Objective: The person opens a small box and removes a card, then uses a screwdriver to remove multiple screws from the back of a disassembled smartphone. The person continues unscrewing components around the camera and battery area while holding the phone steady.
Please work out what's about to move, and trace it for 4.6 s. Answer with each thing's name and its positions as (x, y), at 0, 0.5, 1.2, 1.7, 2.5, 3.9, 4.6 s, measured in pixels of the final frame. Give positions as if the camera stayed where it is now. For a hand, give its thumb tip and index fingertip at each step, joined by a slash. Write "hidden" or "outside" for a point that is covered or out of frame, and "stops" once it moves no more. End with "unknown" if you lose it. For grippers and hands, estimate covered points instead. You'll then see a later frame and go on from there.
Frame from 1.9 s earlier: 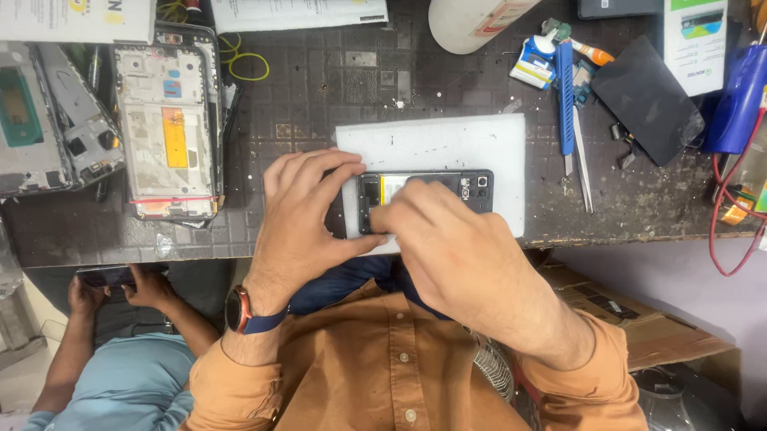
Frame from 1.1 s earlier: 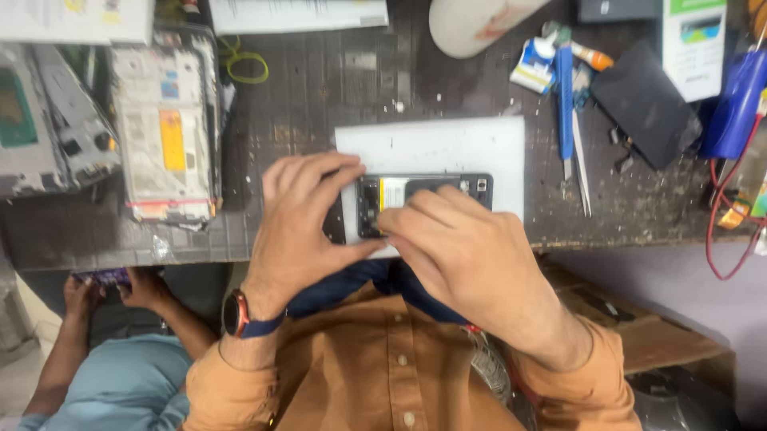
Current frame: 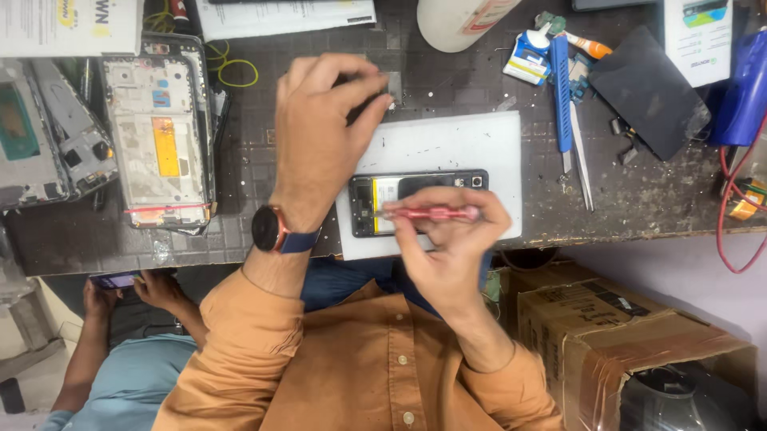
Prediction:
red precision screwdriver: (429, 213) (408, 209) (353, 229) (366, 225) (361, 231) hidden (386, 210)
left hand: (388, 102)/(385, 80) (380, 119)/(378, 106) (383, 122)/(381, 114) (383, 120)/(381, 113) (385, 120)/(382, 111) (384, 125)/(380, 116) (381, 119)/(381, 127)
right hand: (401, 218)/(459, 190) (379, 219)/(427, 181) (349, 239)/(321, 225) (358, 233)/(339, 224) (359, 230)/(371, 214) (365, 234)/(358, 215) (403, 213)/(397, 202)

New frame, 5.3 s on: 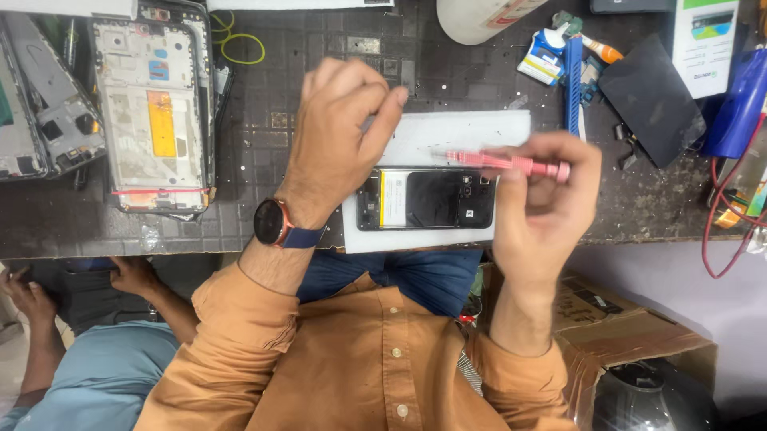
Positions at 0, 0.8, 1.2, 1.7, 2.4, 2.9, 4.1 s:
red precision screwdriver: (503, 163) (412, 218) (374, 226) hidden hidden hidden (481, 157)
left hand: (406, 100)/(388, 113) (396, 105)/(396, 92) (397, 105)/(396, 94) (394, 107)/(393, 96) (394, 107)/(394, 97) (394, 107)/(394, 96) (396, 106)/(397, 142)
right hand: (510, 161)/(537, 148) (414, 219)/(421, 205) (371, 240)/(333, 214) (366, 227)/(352, 208) (375, 238)/(368, 226) (399, 246)/(383, 217) (480, 168)/(497, 165)

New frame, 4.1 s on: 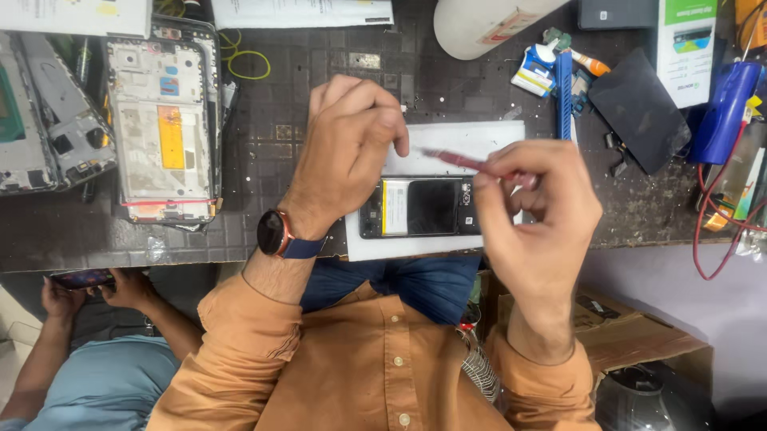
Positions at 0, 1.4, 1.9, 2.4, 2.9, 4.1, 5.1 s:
red precision screwdriver: (479, 165) (417, 188) (388, 179) (395, 177) (397, 177) (404, 178) (461, 175)
left hand: (398, 118)/(399, 152) (394, 123)/(392, 117) (396, 125)/(389, 118) (396, 127)/(388, 116) (397, 127)/(388, 115) (398, 122)/(391, 118) (370, 119)/(383, 156)
right hand: (479, 175)/(495, 172) (421, 188)/(431, 177) (393, 189)/(384, 174) (395, 193)/(382, 143) (394, 184)/(398, 146) (394, 183)/(400, 153) (471, 179)/(488, 171)

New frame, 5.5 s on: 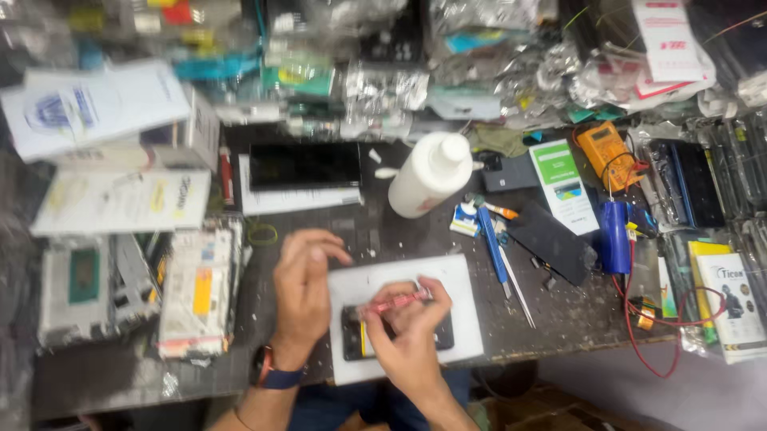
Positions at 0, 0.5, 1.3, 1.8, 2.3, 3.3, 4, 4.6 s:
red precision screwdriver: (395, 302) (387, 260) (350, 282) (361, 276) (364, 279) (372, 276) stops
left hand: (321, 244)/(344, 257) (327, 283)/(325, 272) (341, 296)/(338, 274) (335, 291)/(336, 273) (333, 300)/(340, 273) (334, 298)/(345, 271) (337, 293)/(344, 271) (341, 293)/(344, 270)
right hand: (371, 311)/(416, 273) (370, 272)/(409, 232) (351, 285)/(352, 271) (354, 283)/(359, 267) (362, 283)/(373, 265) (365, 282)/(387, 267) (364, 282)/(388, 269) (368, 278)/(387, 262)

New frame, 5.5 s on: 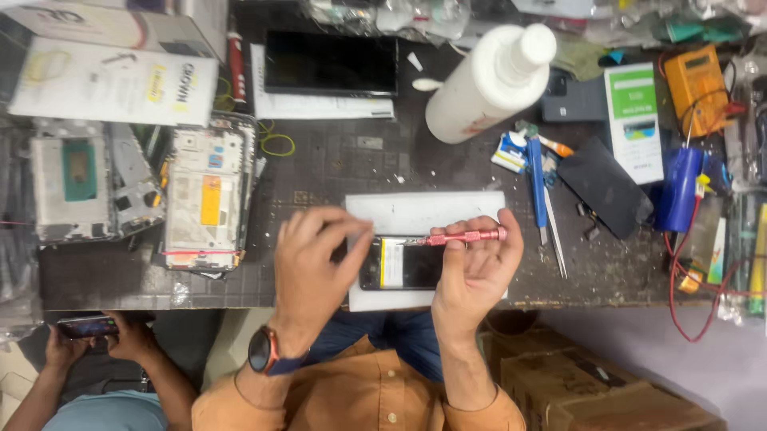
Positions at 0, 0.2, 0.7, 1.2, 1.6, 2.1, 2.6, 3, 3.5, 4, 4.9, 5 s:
red precision screwdriver: (459, 237) (445, 244) (416, 256) (374, 258) (382, 260) (390, 254) (390, 259) (391, 257) (378, 261) (395, 256) (422, 247) (420, 249)
left hand: (368, 236)/(366, 226) (383, 199)/(388, 184) (393, 191)/(392, 169) (369, 228)/(367, 216) (369, 228)/(368, 217) (370, 227)/(368, 218) (370, 229)/(368, 219) (370, 228)/(368, 218) (369, 230)/(369, 218) (372, 230)/(370, 218) (362, 224)/(372, 224) (361, 224)/(371, 224)
right hand: (449, 239)/(501, 210) (435, 248)/(483, 217) (407, 262)/(443, 235) (373, 264)/(371, 248) (379, 263)/(386, 248) (385, 259)/(403, 239) (384, 264)/(391, 251) (386, 270)/(398, 245) (377, 272)/(382, 252) (391, 273)/(384, 257) (404, 254)/(445, 224) (399, 258)/(441, 228)

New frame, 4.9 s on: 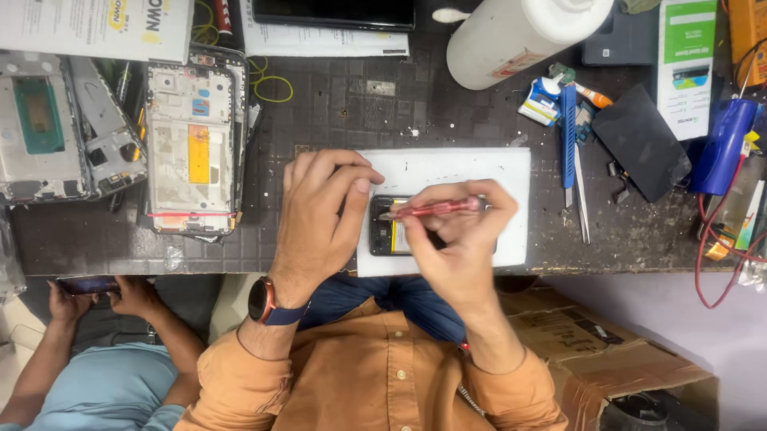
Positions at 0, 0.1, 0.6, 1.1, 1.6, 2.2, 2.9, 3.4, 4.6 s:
red precision screwdriver: (434, 208) (431, 210) (429, 213) (390, 222) (404, 220) (418, 209) (432, 239) (423, 251) (399, 267)
left hand: (365, 180)/(377, 181) (364, 180)/(376, 181) (366, 183)/(374, 181) (365, 182)/(374, 180) (363, 183)/(375, 181) (360, 184)/(374, 184) (364, 189)/(375, 187) (371, 192)/(376, 186) (376, 195)/(377, 187)
right hand: (412, 215)/(463, 182) (407, 219)/(457, 187) (404, 219)/(451, 194) (389, 227)/(398, 202) (389, 225)/(401, 201) (412, 217)/(426, 174) (432, 235)/(461, 205) (418, 252)/(442, 229) (386, 271)/(397, 257)

